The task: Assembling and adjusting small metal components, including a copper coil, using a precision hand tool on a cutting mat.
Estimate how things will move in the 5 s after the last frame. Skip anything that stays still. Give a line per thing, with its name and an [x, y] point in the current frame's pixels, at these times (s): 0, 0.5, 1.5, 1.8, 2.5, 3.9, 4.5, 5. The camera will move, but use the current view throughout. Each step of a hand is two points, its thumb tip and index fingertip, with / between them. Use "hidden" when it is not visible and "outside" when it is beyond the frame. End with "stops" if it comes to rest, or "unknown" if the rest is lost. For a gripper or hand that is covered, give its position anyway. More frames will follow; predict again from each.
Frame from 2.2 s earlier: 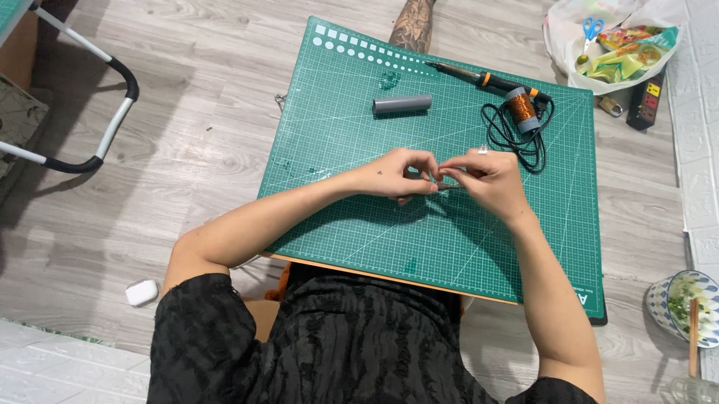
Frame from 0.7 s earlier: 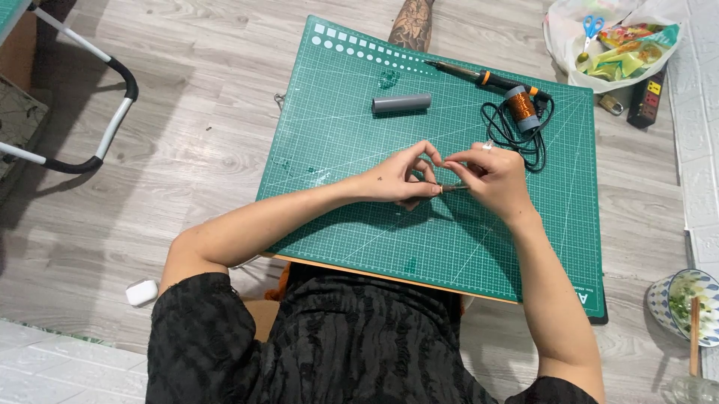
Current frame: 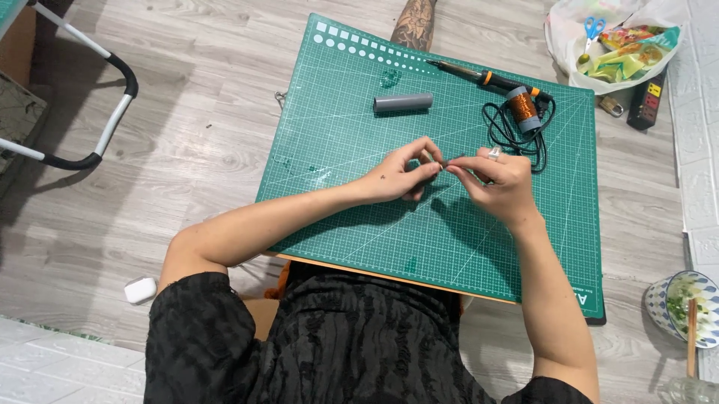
dark-handled screwdriver: [429, 175] [431, 173] [433, 190] [432, 175] [422, 152] [431, 186] [429, 174] [425, 159]
small copper wire coil: [442, 167] [441, 166] [440, 188] [445, 172] [434, 146] [442, 186] [440, 168] [434, 156]
left hand: [435, 162]/[438, 161] [434, 160]/[439, 156] [438, 189]/[445, 183] [439, 170]/[441, 168] [430, 149]/[430, 146] [437, 196]/[444, 181] [435, 170]/[439, 166] [429, 158]/[433, 155]
right hand: [452, 163]/[451, 165] [459, 164]/[453, 161] [457, 164]/[464, 167] [464, 185]/[463, 184] [437, 198]/[437, 199] [450, 168]/[453, 165] [465, 162]/[465, 155] [481, 143]/[478, 139]

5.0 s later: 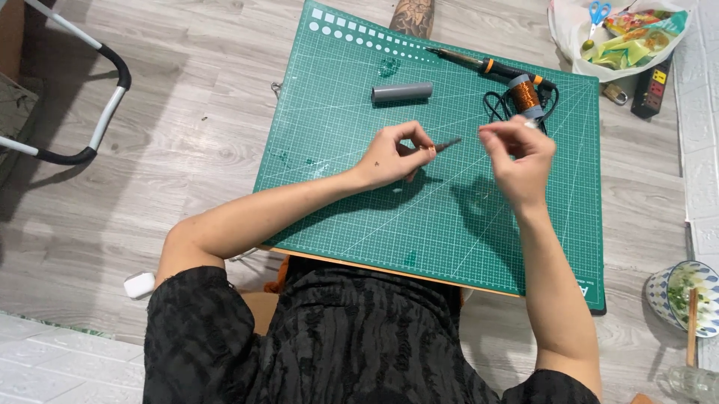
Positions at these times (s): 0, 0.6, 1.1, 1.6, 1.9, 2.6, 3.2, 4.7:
dark-handled screwdriver: [425, 151] [426, 154] [422, 146] [420, 147] [421, 154] [425, 178] [430, 183] [427, 158]
small copper wire coil: [434, 148] [435, 151] [429, 140] [427, 143] [429, 150] [434, 176] [440, 182] [437, 153]
left hand: [429, 150]/[432, 147] [431, 153]/[435, 149] [423, 137]/[427, 139] [420, 132]/[425, 138] [415, 142]/[427, 143] [420, 166]/[434, 146] [431, 179]/[440, 165] [428, 148]/[430, 149]
right hand: [482, 133]/[479, 130] [447, 167]/[446, 140] [443, 160]/[431, 156] [444, 156]/[432, 153] [448, 157]/[435, 157] [441, 160]/[441, 157] [444, 159]/[452, 162] [447, 163]/[440, 159]

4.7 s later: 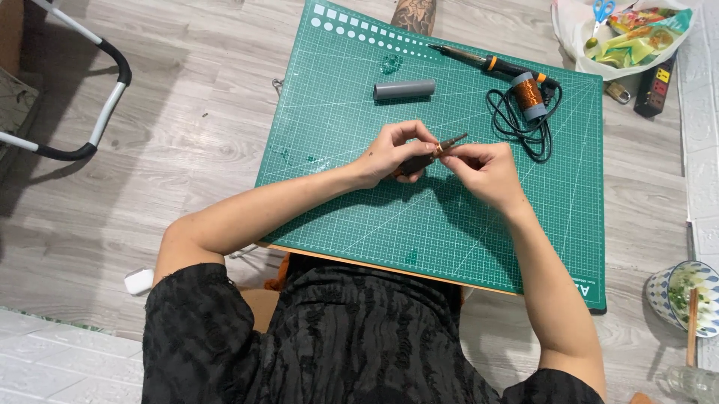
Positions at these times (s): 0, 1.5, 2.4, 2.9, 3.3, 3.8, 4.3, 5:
dark-handled screwdriver: [428, 155] [431, 153] [433, 168] [435, 184] [434, 183] [431, 177] [427, 145] [427, 148]
small copper wire coil: [438, 149] [441, 147] [443, 164] [444, 183] [444, 182] [441, 172] [435, 140] [437, 140]
left hand: [430, 145]/[432, 145] [432, 146]/[436, 143] [435, 164]/[441, 154] [438, 183]/[443, 176] [438, 184]/[442, 168] [438, 173]/[440, 166] [429, 140]/[431, 138] [432, 140]/[431, 137]
right hand: [449, 160]/[441, 156] [453, 145]/[449, 149] [451, 169]/[449, 156] [449, 169]/[448, 165] [445, 162]/[449, 164] [447, 154]/[451, 162] [450, 145]/[448, 155] [451, 157]/[449, 157]

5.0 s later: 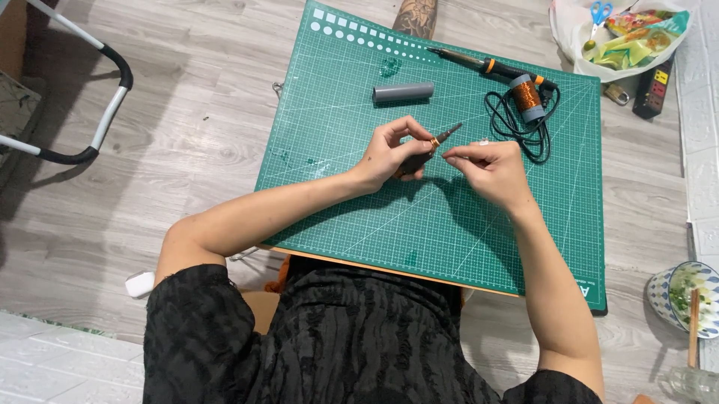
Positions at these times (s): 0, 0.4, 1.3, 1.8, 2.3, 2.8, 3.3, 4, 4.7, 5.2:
dark-handled screwdriver: [426, 150] [435, 185] [432, 176] [426, 151] [425, 150] [435, 177] [435, 184] [435, 186] [435, 182] [431, 164]
small copper wire coil: [435, 143] [444, 184] [443, 171] [434, 145] [433, 144] [444, 173] [445, 183] [445, 185] [446, 176] [440, 162]
left hand: [430, 143]/[430, 140] [434, 183]/[445, 161] [434, 174]/[438, 167] [428, 145]/[428, 145] [428, 144]/[430, 139] [437, 168]/[443, 166] [437, 179]/[442, 150] [440, 182]/[443, 166] [440, 174]/[445, 169] [438, 169]/[435, 158]
right hand: [450, 160]/[447, 159] [449, 174]/[448, 164] [446, 158]/[454, 162] [447, 152]/[442, 157] [444, 159]/[439, 157] [444, 167]/[446, 165] [446, 163]/[454, 158] [445, 161]/[458, 162] [448, 158]/[460, 162] [457, 162]/[465, 162]

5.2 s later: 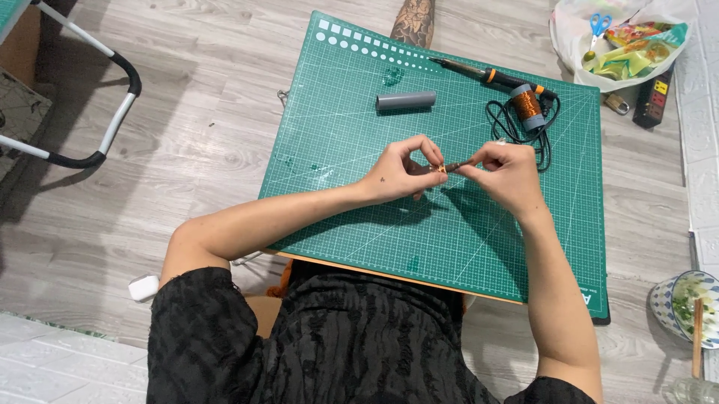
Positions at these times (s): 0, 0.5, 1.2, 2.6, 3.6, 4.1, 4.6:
dark-handled screwdriver: [434, 171] [436, 180] [436, 188] [435, 170] [429, 162] [425, 154] [428, 159]
small copper wire coil: [443, 168] [444, 180] [445, 186] [444, 166] [437, 156] [433, 149] [437, 155]
left hand: [441, 175]/[438, 165] [440, 187]/[439, 172] [426, 183]/[440, 170] [434, 167]/[438, 163] [432, 158]/[437, 154] [426, 151]/[432, 145] [427, 160]/[434, 150]
right hand: [460, 169]/[468, 168] [446, 181]/[455, 178] [446, 161]/[457, 164] [453, 163]/[462, 172] [470, 150]/[458, 154] [457, 160]/[443, 164] [456, 164]/[442, 165]

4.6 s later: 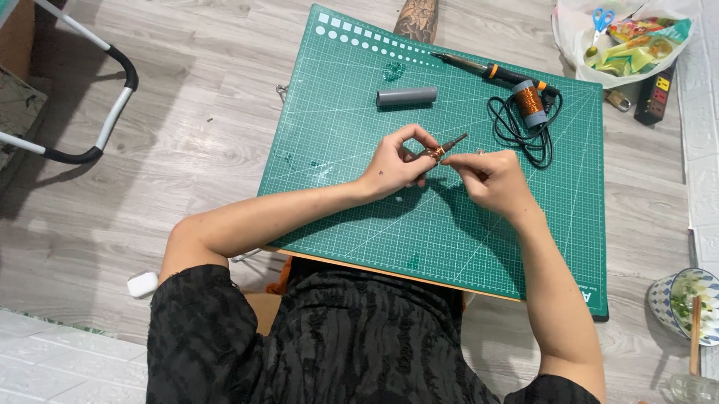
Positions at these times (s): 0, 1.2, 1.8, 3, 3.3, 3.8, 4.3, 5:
dark-handled screwdriver: [430, 156] [438, 196] [434, 169] [439, 191] [440, 192] [435, 177] [427, 153] [439, 187]
small copper wire coil: [439, 151] [448, 196] [445, 163] [448, 190] [449, 192] [445, 172] [435, 146] [448, 185]
left hand: [429, 157]/[436, 146] [434, 193]/[448, 173] [435, 164]/[437, 160] [435, 187]/[445, 158] [434, 190]/[448, 173] [436, 172]/[444, 168] [425, 150]/[432, 144] [435, 182]/[447, 176]
right hand: [459, 161]/[444, 161] [459, 163]/[472, 164] [464, 155]/[465, 160] [452, 164]/[459, 162] [453, 162]/[465, 166] [455, 158]/[472, 166] [459, 157]/[445, 157] [452, 172]/[460, 175]

